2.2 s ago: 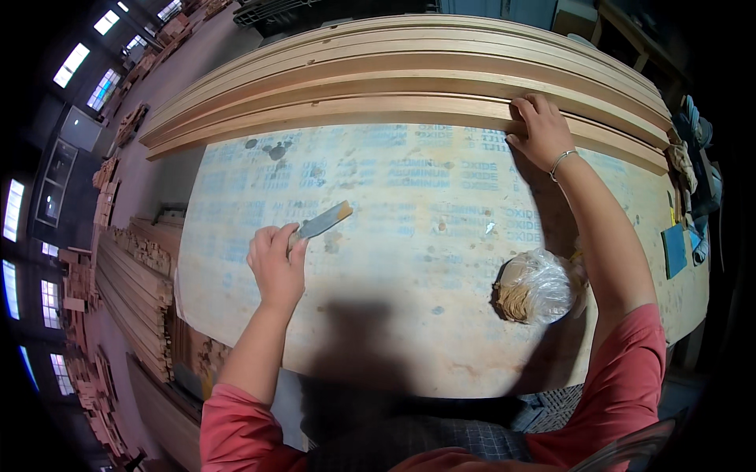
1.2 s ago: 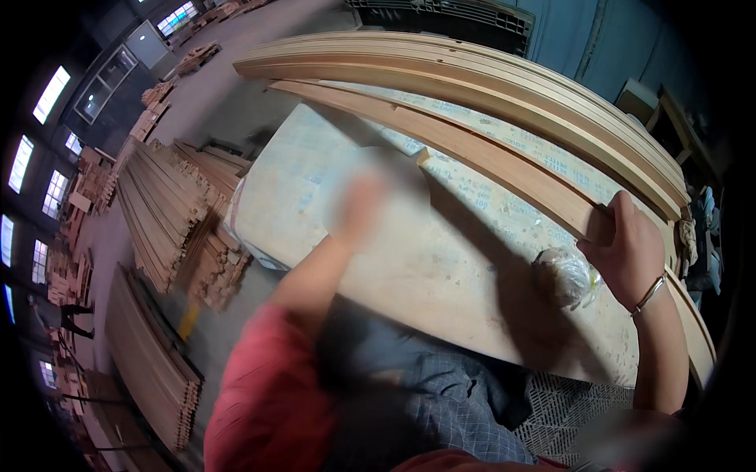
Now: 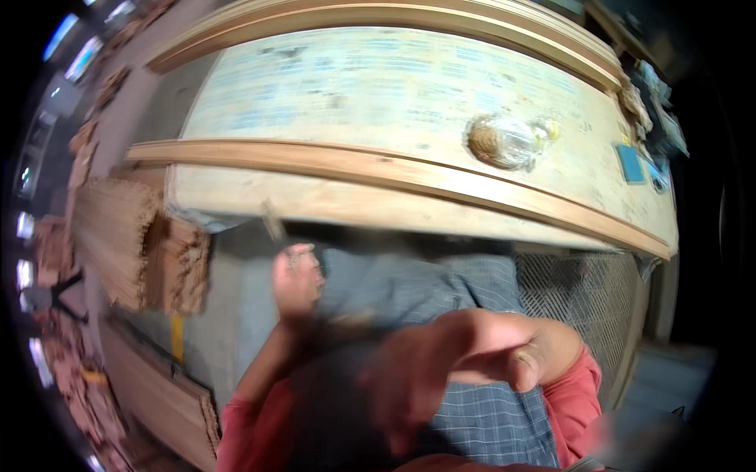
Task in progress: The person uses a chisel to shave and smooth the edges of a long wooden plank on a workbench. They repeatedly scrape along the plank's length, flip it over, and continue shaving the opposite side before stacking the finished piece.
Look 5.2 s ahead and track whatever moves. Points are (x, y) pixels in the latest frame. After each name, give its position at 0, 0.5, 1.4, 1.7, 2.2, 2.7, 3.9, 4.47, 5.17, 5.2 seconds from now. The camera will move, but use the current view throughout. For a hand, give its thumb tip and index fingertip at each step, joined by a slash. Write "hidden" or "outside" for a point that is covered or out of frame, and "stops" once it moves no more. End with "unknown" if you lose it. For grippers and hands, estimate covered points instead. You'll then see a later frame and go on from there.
flat metal chisel with wooden handle: (287, 244) (298, 260) (277, 258) (236, 239) (202, 238) (209, 219) (193, 202) (186, 205) (208, 208) (209, 206)
long grooved wooden plank: (396, 173) (396, 173) (361, 169) (373, 175) (343, 190) (337, 193) (334, 193) (332, 194) (340, 193) (340, 193)
left hand: (304, 256)/(305, 248) (314, 265)/(315, 257) (291, 274)/(289, 257) (239, 250)/(245, 236) (210, 252)/(202, 231) (211, 232)/(205, 211) (201, 216)/(191, 196) (187, 211)/(187, 195) (209, 220)/(210, 201) (210, 218)/(210, 199)
right hand: (539, 349)/(408, 395) (626, 334)/(536, 433) (483, 197)/(495, 163) (546, 210)/(555, 173) (464, 214)/(476, 177) (471, 215)/(482, 177) (472, 215)/(482, 177) (467, 214)/(479, 177) (461, 215)/(475, 175) (460, 215)/(475, 176)

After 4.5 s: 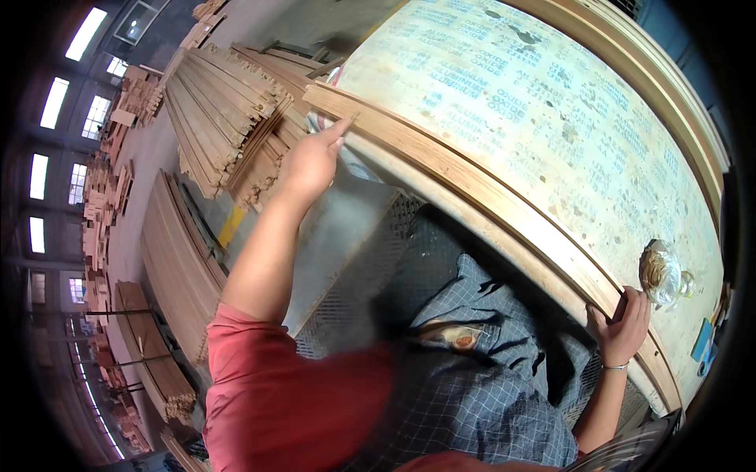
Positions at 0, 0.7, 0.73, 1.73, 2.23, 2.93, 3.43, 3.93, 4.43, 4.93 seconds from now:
flat metal chisel with wooden handle: (340, 131) (373, 154) (376, 153) (427, 178) (437, 195) (460, 238) (434, 187) (439, 188) (440, 197) (425, 187)
long grooved wooden plank: (502, 209) (512, 215) (513, 216) (522, 228) (528, 232) (552, 251) (521, 228) stops
left hand: (339, 140)/(346, 120) (370, 169)/(378, 146) (372, 168)/(380, 145) (409, 197)/(427, 170) (423, 200)/(436, 177) (445, 261)/(456, 226) (428, 205)/(438, 175) (431, 208)/(440, 178) (427, 212)/(440, 183) (423, 198)/(430, 171)
right hand: (598, 309)/(628, 288) (594, 308)/(627, 285) (594, 308)/(626, 286) (593, 307)/(624, 286) (591, 306)/(624, 286) (616, 339)/(646, 318) (560, 280)/(590, 267) stops

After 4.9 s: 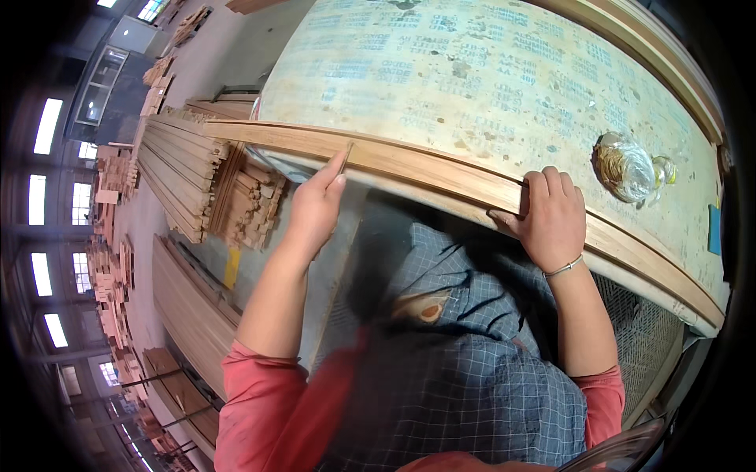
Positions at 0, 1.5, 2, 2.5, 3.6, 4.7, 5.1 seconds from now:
flat metal chisel with wooden handle: (341, 169) (383, 209) (430, 189) (380, 191) (405, 191) (381, 173) (412, 190)
long grooved wooden plank: (455, 176) (480, 185) (463, 177) (435, 169) (435, 166) (440, 175) (426, 174)
left hand: (341, 179)/(343, 154) (383, 223)/(381, 186) (422, 212)/(427, 177) (371, 211)/(374, 177) (393, 200)/(403, 167) (381, 193)/(382, 159) (400, 214)/(409, 179)
right hand: (505, 213)/(531, 188) (591, 248)/(613, 203) (566, 238)/(599, 210) (534, 224)/(569, 196) (535, 221)/(569, 196) (557, 243)/(593, 219) (531, 232)/(568, 209)

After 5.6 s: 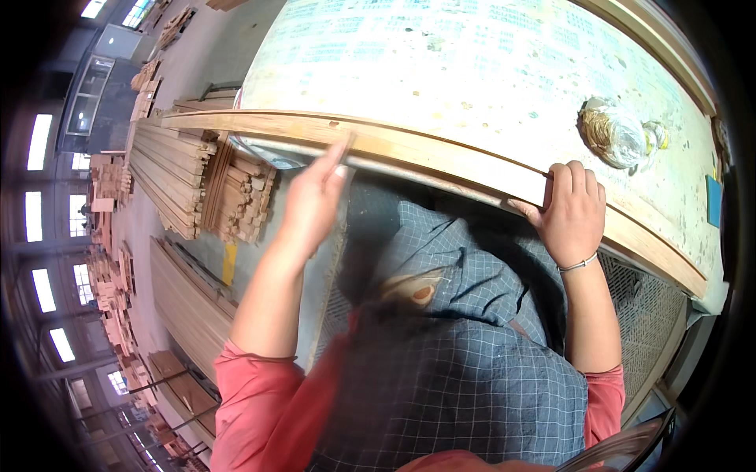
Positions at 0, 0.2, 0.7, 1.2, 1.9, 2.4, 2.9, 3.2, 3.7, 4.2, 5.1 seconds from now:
flat metal chisel with wooden handle: (341, 157) (362, 161) (378, 172) (414, 174) (438, 186) (420, 173) (406, 174) (449, 193) (423, 208) (435, 199) (378, 163)
long grooved wooden plank: (404, 147) (402, 149) (404, 148) (407, 149) (412, 150) (415, 150) (417, 151) (417, 151) (418, 151) (402, 150) (348, 137)
left hand: (346, 175)/(349, 143) (359, 177)/(360, 145) (371, 192)/(374, 157) (403, 195)/(410, 160) (421, 208)/(434, 173) (416, 200)/(430, 164) (401, 197)/(407, 159) (428, 209)/(441, 175) (410, 229)/(422, 191) (420, 216)/(427, 175) (378, 185)/(378, 151)
right hand: (519, 202)/(555, 180) (516, 201)/(555, 179) (515, 200)/(555, 178) (517, 200)/(554, 178) (516, 202)/(553, 180) (516, 200)/(554, 179) (515, 201)/(553, 180) (514, 202)/(553, 179) (585, 234)/(611, 185) (577, 230)/(610, 205) (523, 205)/(558, 178)

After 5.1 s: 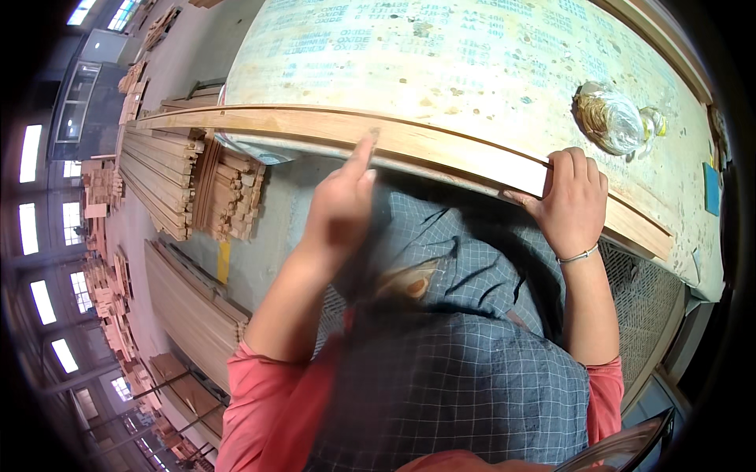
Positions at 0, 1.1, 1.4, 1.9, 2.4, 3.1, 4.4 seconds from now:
flat metal chisel with wooden handle: (369, 153) (421, 164) (399, 168) (440, 186) (483, 203) (503, 215) (387, 137)
long grooved wooden plank: (337, 127) (359, 130) (360, 131) (366, 130) (394, 140) (437, 151) (386, 143)
left hand: (369, 176)/(368, 141) (409, 191)/(421, 151) (397, 193)/(405, 154) (424, 199)/(434, 161) (457, 228)/(488, 191) (476, 234)/(516, 202) (369, 146)/(394, 125)
right hand: (519, 194)/(555, 166) (517, 193)/(553, 167) (515, 193)/(552, 168) (516, 191)/(551, 166) (613, 239)/(644, 211) (639, 258)/(656, 215) (588, 226)/(611, 192)

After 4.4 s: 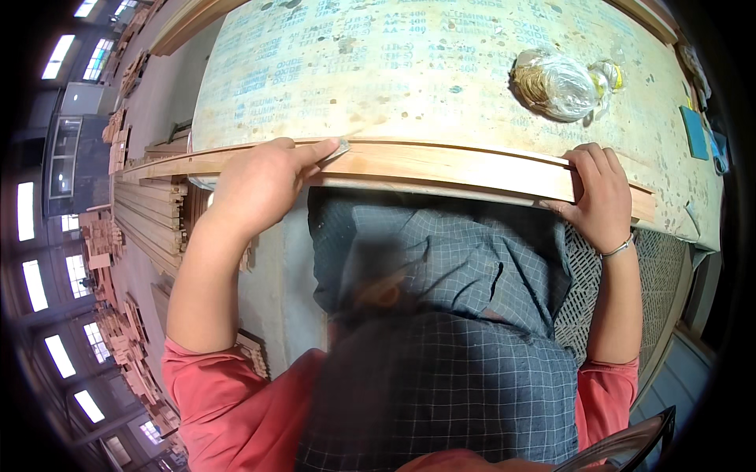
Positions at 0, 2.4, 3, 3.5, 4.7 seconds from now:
flat metal chisel with wooden handle: (325, 157) (623, 159) (591, 170) (624, 179) (619, 165)
long grooved wooden plank: (331, 162) (471, 164) (488, 167) (506, 164) (503, 171)
left hand: (310, 170)/(330, 144) (625, 172)/(618, 157) (621, 161)/(614, 163) (623, 185)/(625, 176) (614, 159)/(618, 156)
right hand: (556, 202)/(573, 161) (607, 214)/(637, 176) stops

